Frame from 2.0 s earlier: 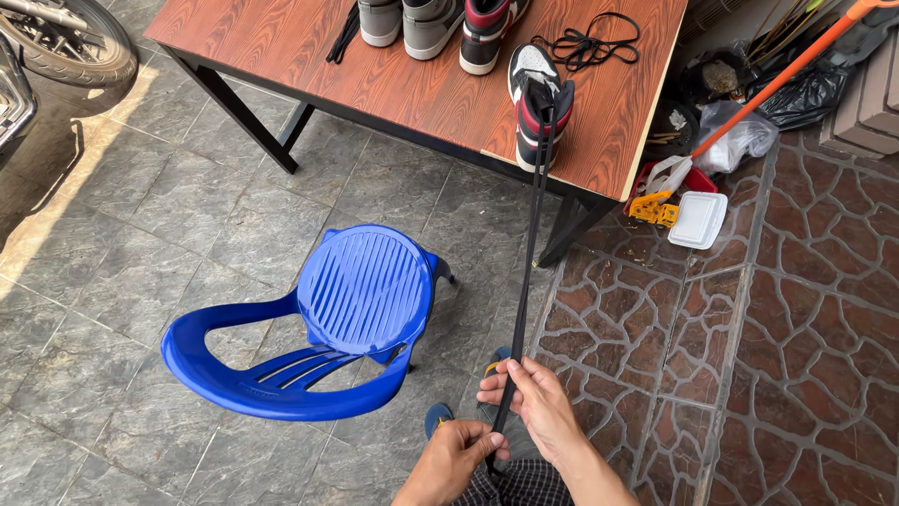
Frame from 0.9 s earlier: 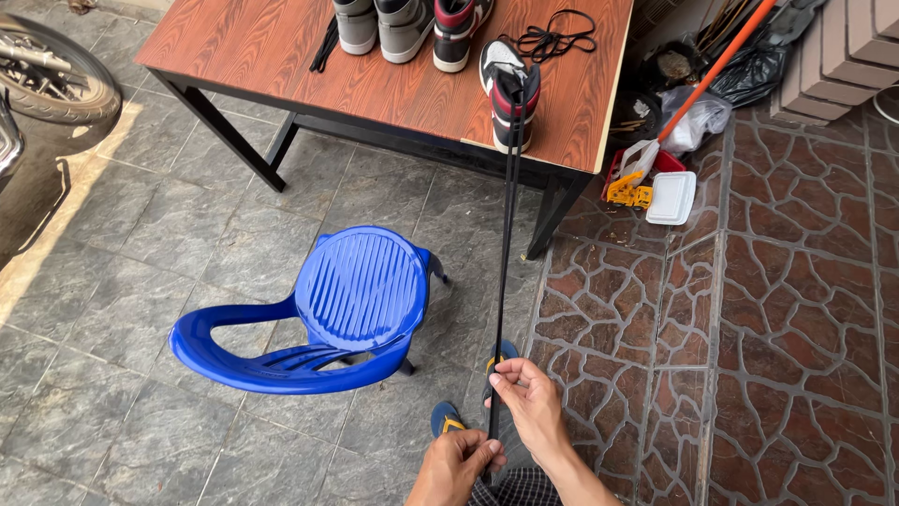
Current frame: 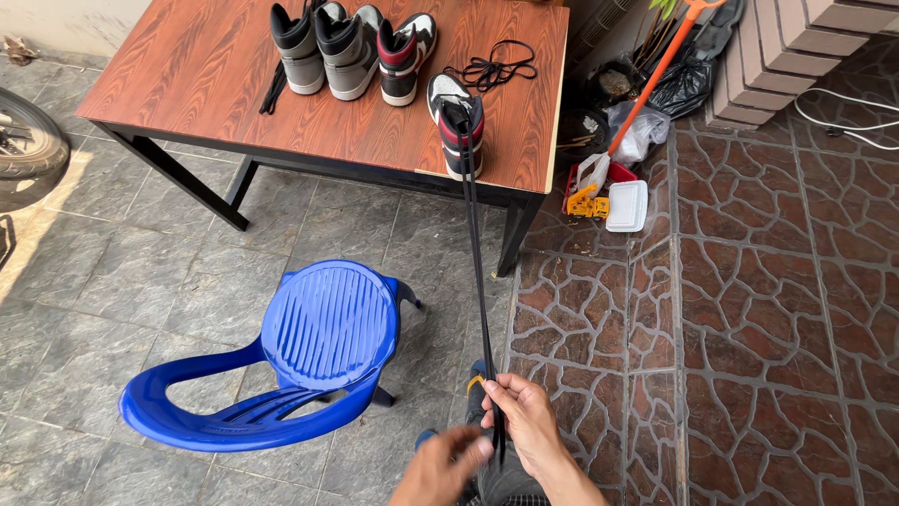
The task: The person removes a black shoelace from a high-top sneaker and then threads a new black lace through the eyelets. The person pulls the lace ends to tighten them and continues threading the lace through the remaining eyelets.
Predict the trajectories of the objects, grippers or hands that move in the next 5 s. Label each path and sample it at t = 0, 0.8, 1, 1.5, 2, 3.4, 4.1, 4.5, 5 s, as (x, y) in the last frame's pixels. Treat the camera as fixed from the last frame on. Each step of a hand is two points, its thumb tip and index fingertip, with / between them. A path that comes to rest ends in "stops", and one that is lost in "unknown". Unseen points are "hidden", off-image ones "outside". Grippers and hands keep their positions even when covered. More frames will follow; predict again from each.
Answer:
black shoelace: (479, 288) (482, 268) (482, 256) (487, 240) (488, 248) (489, 282) (491, 299) stops
left hand: (483, 447)/(475, 438) (486, 290)/(489, 296) (489, 289)/(489, 298) (505, 309)/(505, 317) (514, 358)/(510, 369) (529, 450)/(528, 452) (523, 475)/(528, 475) (523, 489)/(526, 491) (525, 499)/(523, 501)
right hand: (488, 383)/(482, 387) (503, 385)/(496, 380) (501, 385)/(504, 369) (508, 376)/(498, 371) (503, 398)/(505, 403) (529, 477)/(535, 480) (511, 423)/(488, 443) (502, 427)/(487, 449) (501, 427)/(490, 453)

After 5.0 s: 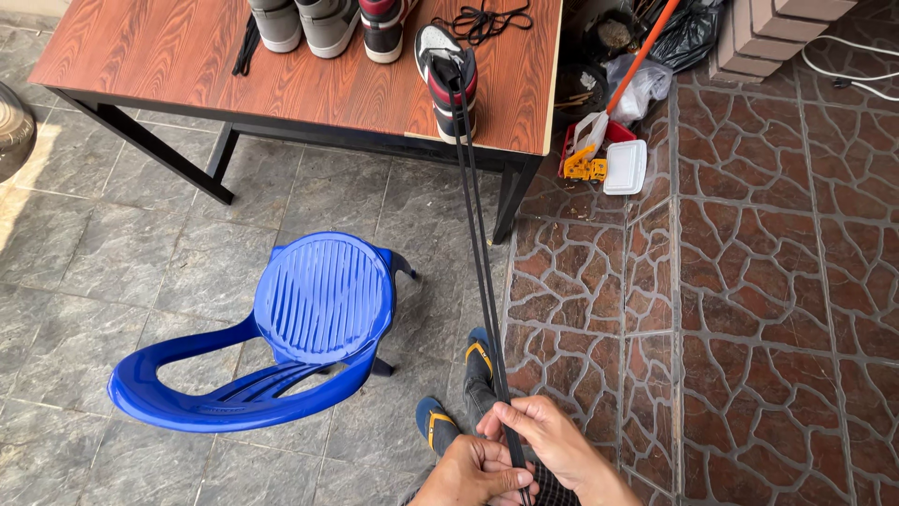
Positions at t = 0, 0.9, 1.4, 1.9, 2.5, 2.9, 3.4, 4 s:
black shoelace: (483, 281) (487, 234) (486, 202) (489, 164) (460, 107) stops
black, white and red high-top sneaker: (448, 82) (448, 82) (448, 82) (448, 82) (439, 85) (439, 76) (446, 66) (440, 62)
left hand: (526, 477)/(524, 479) (497, 258)/(502, 272) (509, 280)/(505, 286) (473, 223)/(469, 224) (445, 119)/(421, 114) (438, 127)/(421, 111) (439, 124)/(423, 107) (438, 110)/(419, 103)
right hand: (500, 407)/(489, 432) (508, 391)/(513, 390) (506, 246)/(498, 244) (496, 193)/(488, 208) (495, 219)/(498, 198) (465, 118)/(476, 115) (470, 113)/(474, 109) (465, 114)/(465, 103)

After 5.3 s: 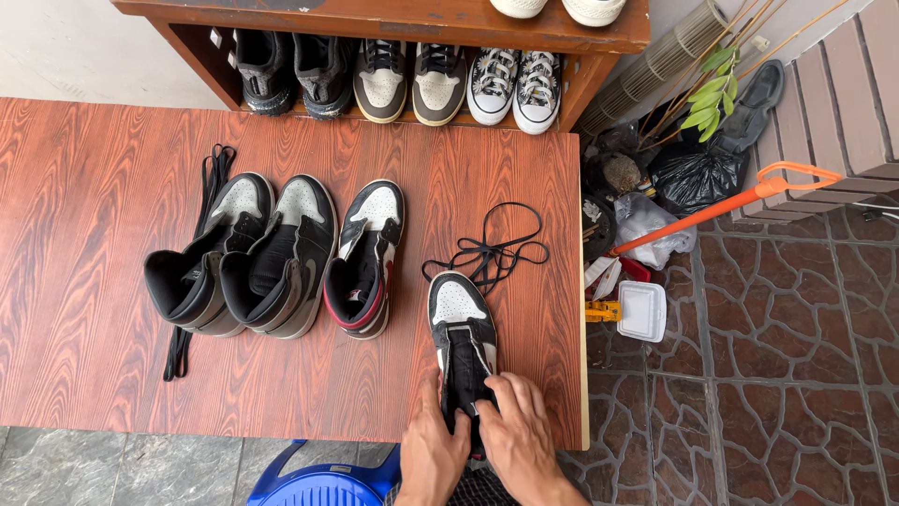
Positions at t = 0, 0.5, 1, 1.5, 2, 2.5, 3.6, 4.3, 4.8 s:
black shoelace: (482, 360) (486, 373) (487, 371) (492, 386) (492, 397) (500, 423) outside outside outside
left hand: (460, 405)/(429, 360) (463, 390)/(457, 380) (469, 415)/(460, 409) (456, 396)/(444, 382) (466, 388)/(448, 379) (463, 433)/(454, 434) outside outside outside
right hand: (485, 417)/(485, 403) (491, 429)/(497, 410) (486, 417)/(489, 403) (493, 428)/(502, 420) (505, 425)/(492, 430) (515, 456)/(500, 467) outside outside outside

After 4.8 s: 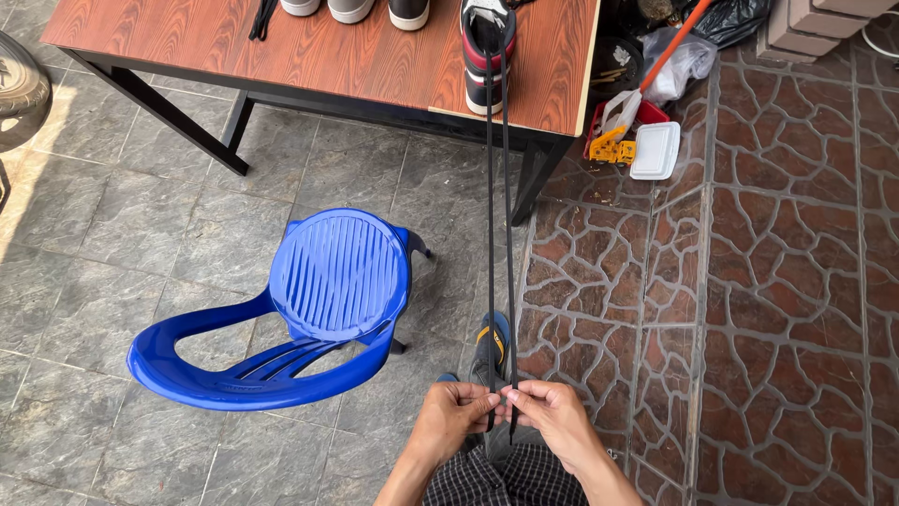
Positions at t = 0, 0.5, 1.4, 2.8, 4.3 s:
black shoelace: (500, 239) (500, 247) (498, 247) (496, 244) (509, 144)
left hand: (497, 395)/(502, 406) (498, 414)/(500, 419) (499, 429)/(500, 437) (488, 443)/(482, 441) (499, 207)/(495, 209)
right hand: (512, 392)/(500, 399) (509, 411)/(507, 419) (502, 419)/(503, 428) (495, 367)/(485, 379) (508, 153)/(499, 168)

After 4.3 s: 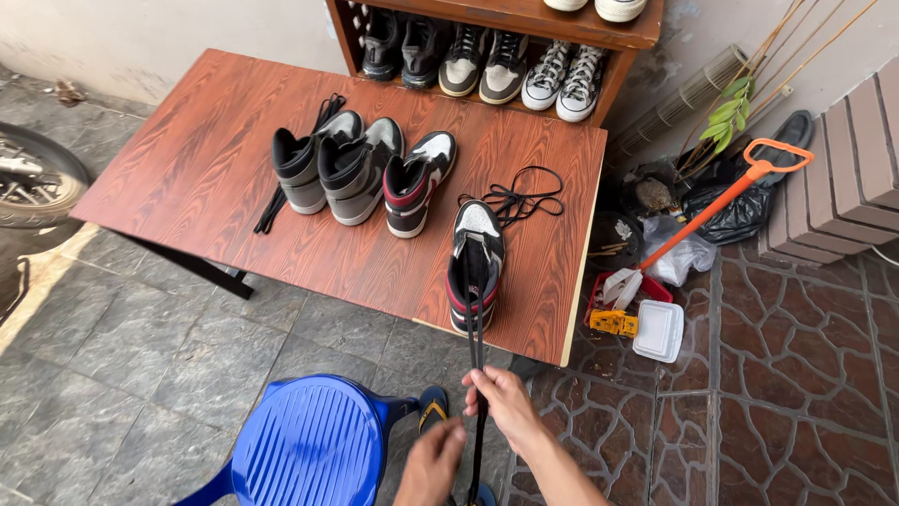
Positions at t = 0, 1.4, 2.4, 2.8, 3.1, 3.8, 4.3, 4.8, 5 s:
black shoelace: (478, 363) (451, 316) (475, 325) (469, 318) (468, 314) (468, 313) (463, 304) (459, 310) (459, 297)
left hand: (459, 432)/(459, 424) (451, 328)/(450, 342) (480, 346)/(473, 356) (478, 345)/(476, 358) (474, 343)/(476, 355) (470, 348)/(470, 358) (458, 289)/(467, 314) (430, 277)/(439, 291) (405, 260)/(416, 272)
right hand: (475, 374)/(464, 387) (473, 307)/(477, 311) (471, 301)/(465, 320) (472, 322)/(476, 335) (479, 311)/(477, 310) (469, 289)/(458, 297) (471, 306)/(462, 323) (502, 337)/(500, 360) (533, 331)/(529, 354)

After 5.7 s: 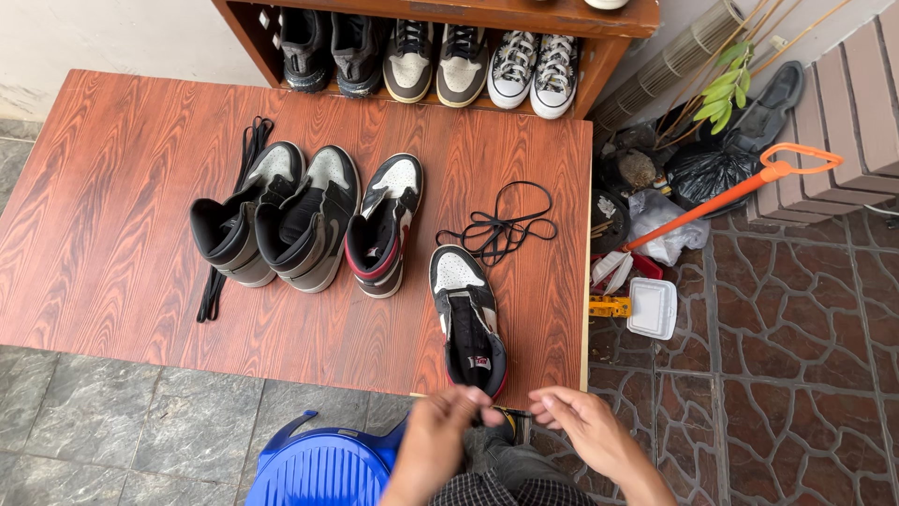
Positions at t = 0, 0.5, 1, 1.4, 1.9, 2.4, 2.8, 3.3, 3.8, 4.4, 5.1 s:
black shoelace: (506, 409) (502, 396) (489, 382) (484, 377) (481, 376) (485, 380) (499, 439) outside outside outside outside
left hand: (475, 389)/(489, 400) (493, 424)/(491, 425) (470, 375)/(464, 363) (461, 379)/(457, 365) (487, 387)/(482, 384) (496, 426)/(496, 429) outside outside outside outside outside
right hand: (546, 398)/(532, 395) (495, 363)/(482, 371) (489, 368)/(480, 381) (487, 373)/(479, 386) (490, 399)/(480, 414) (500, 439)/(494, 451) outside outside outside outside outside

